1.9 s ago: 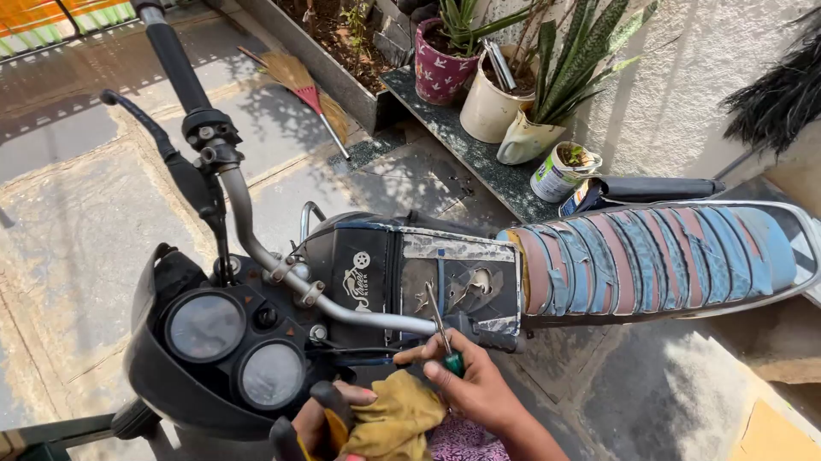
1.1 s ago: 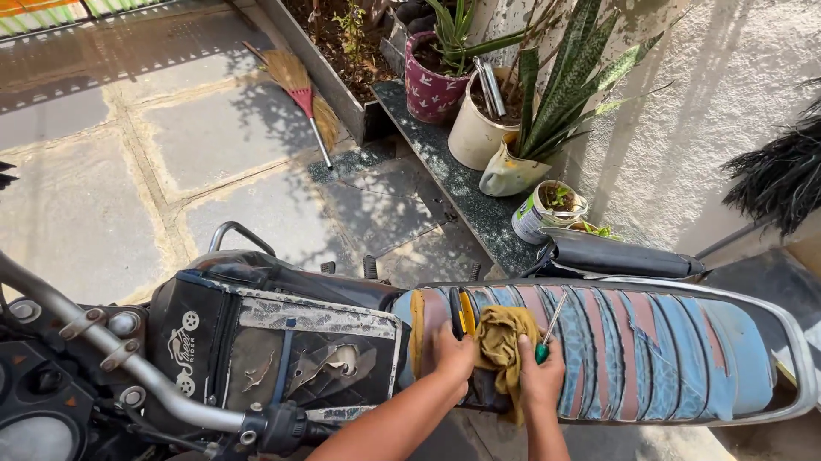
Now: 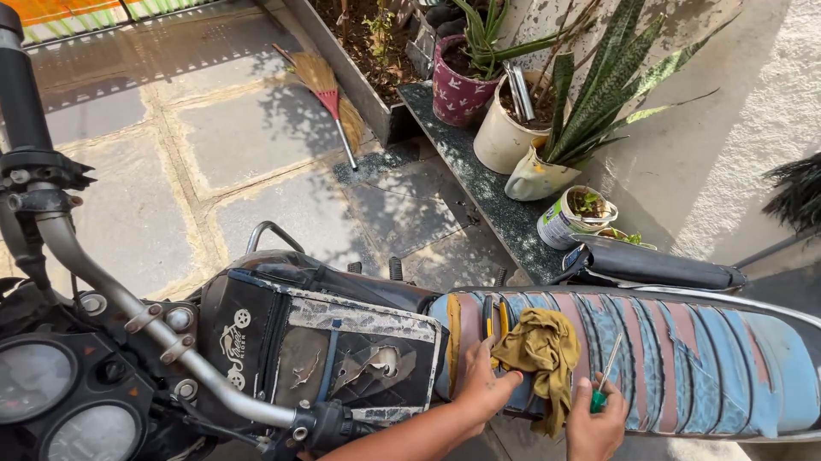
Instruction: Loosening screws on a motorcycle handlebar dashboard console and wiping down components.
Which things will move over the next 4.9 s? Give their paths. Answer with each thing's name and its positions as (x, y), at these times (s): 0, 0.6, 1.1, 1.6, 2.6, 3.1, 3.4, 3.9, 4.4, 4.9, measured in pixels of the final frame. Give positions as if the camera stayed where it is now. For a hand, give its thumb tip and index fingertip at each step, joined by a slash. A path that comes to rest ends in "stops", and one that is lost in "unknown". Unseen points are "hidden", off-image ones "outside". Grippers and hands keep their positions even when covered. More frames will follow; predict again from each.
green-handled screwdriver: (600, 388) (565, 387) (564, 387) (565, 391) (561, 388) (553, 387) (553, 393) (562, 398) (568, 396) (568, 390)
left hand: (519, 377)/(493, 338) (509, 375)/(479, 339) (509, 375)/(479, 339) (509, 376)/(479, 341) (504, 370)/(473, 339) (511, 365)/(481, 336) (509, 354)/(482, 326) (511, 351)/(484, 322) (508, 348)/(483, 322) (498, 347)/(473, 320)
right hand: (585, 380)/(603, 379) (558, 390)/(572, 375) (557, 390)/(569, 374) (557, 395)/(566, 375) (552, 388)/(562, 369) (547, 394)/(556, 375) (548, 399)/(556, 381) (556, 404)/(563, 386) (563, 403)/(570, 383) (566, 408)/(573, 379)

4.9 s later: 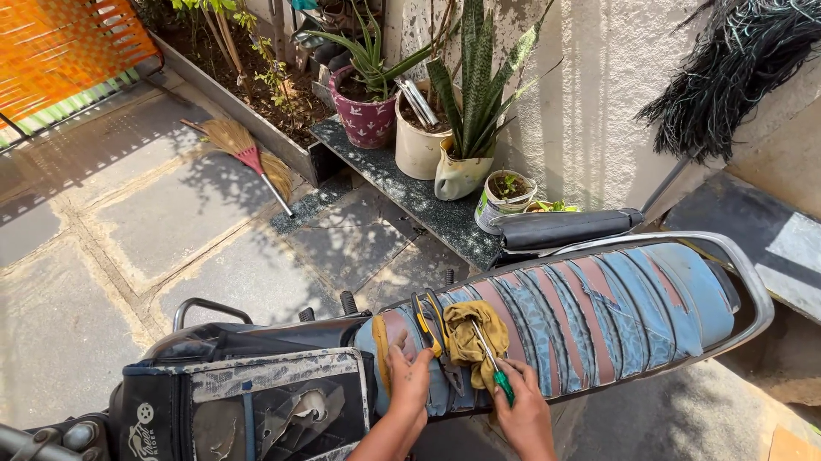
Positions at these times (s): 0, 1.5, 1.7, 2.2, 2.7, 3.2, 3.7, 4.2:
left hand: (427, 350)/(404, 332) (432, 343)/(409, 329) (432, 344)/(409, 328) (446, 346)/(403, 316) (446, 356)/(408, 307) (452, 355)/(420, 320) (454, 345)/(419, 321) (461, 336)/(423, 315)

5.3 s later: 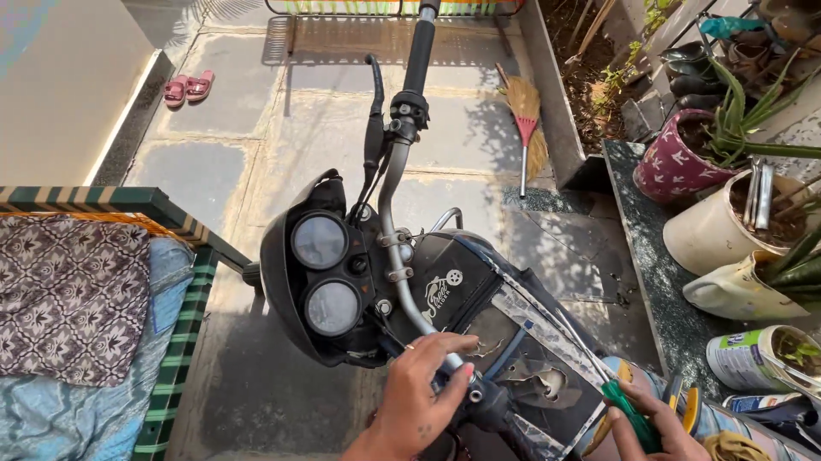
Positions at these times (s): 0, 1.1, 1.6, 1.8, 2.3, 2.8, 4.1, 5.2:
green-handled screwdriver: (608, 383) (380, 290) (427, 306) (442, 310) (389, 283) (388, 280) (399, 274) (390, 291)
motorcycle handlebar with dashboard console: (333, 273) (305, 257) (307, 255) (306, 257) (318, 269) (317, 267) (333, 269) (322, 276)
left hand: (469, 368)/(470, 341) (296, 292)/(270, 264) (301, 292)/(285, 268) (303, 294)/(287, 269) (302, 295)/(285, 273) (300, 292)/(282, 265) (311, 292)/(285, 267) (283, 278)/(281, 262)
right hand: (622, 410)/(634, 386) (395, 317)/(394, 296) (449, 331)/(457, 310) (468, 283)/(463, 288) (366, 286)/(359, 267) (367, 282)/(362, 264) (363, 272)/(385, 284) (362, 288)/(380, 299)

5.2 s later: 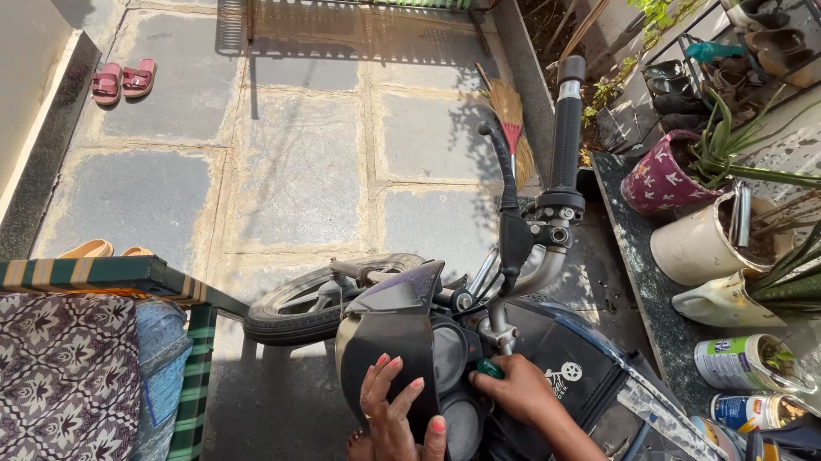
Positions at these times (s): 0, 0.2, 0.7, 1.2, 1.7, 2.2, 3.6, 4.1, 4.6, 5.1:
green-handled screwdriver: (505, 378) (507, 377) (510, 379) (518, 391) (589, 392) (602, 405) (563, 416) (562, 414) (555, 422) (580, 412)
motorcycle handlebar with dashboard console: (459, 388) (460, 387) (462, 388) (462, 388) (468, 393) (492, 407) (500, 392) stops
left hand: (436, 410)/(417, 381) (433, 411)/(418, 382) (435, 410)/(420, 382) (439, 408)/(422, 379) (440, 408)/(422, 374) (451, 421)/(424, 382) (463, 421)/(427, 381) stops
right hand: (474, 377)/(490, 386) (474, 376)/(494, 388) (475, 377)/(492, 386) (478, 384)/(495, 374) (597, 400)/(595, 377) (641, 441)/(637, 408) (586, 455)/(580, 427) (587, 449)/(580, 416) (577, 444)/(565, 413) (599, 433)/(587, 406)

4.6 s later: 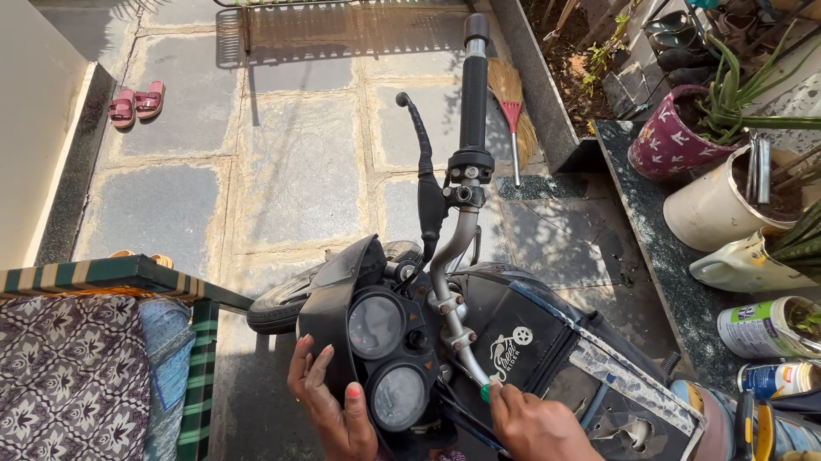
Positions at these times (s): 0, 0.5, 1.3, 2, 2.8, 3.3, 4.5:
green-handled screwdriver: (485, 389) (494, 376) (456, 301) (456, 297) (445, 301) (438, 294) (478, 354)
left hand: (348, 381)/(326, 349) (350, 378)/(326, 348) (356, 371)/(329, 344) (358, 368)/(333, 341) (357, 371)/(329, 342) (357, 367)/(334, 341) (374, 375)/(337, 350)
right hand: (505, 410)/(495, 381) (508, 396)/(504, 370) (494, 331)/(458, 295) (465, 310)/(465, 293) (475, 330)/(453, 302) (469, 316)/(450, 300) (488, 376)/(485, 345)

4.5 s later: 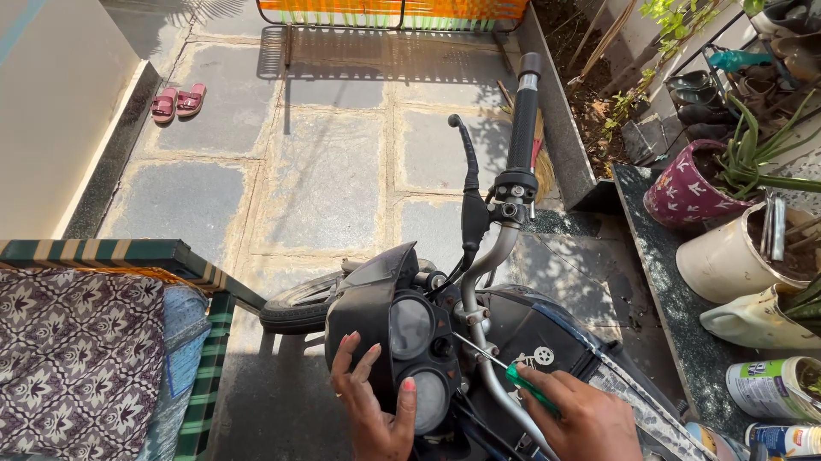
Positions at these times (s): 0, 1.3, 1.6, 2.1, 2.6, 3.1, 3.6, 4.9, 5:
green-handled screwdriver: (511, 370) (466, 376) (500, 382) (501, 340) (472, 333) (473, 331) (482, 347) (477, 317) (473, 319)
left hand: (409, 379)/(375, 350) (411, 376)/(386, 345) stops
right hand: (520, 394)/(518, 363) (477, 403)/(486, 383) (515, 399)/(505, 370) (480, 368)/(480, 341) (446, 357)/(453, 337) (446, 353)/(456, 339) (453, 371)/(465, 351) (445, 350)/(466, 350) (447, 353)/(465, 350)

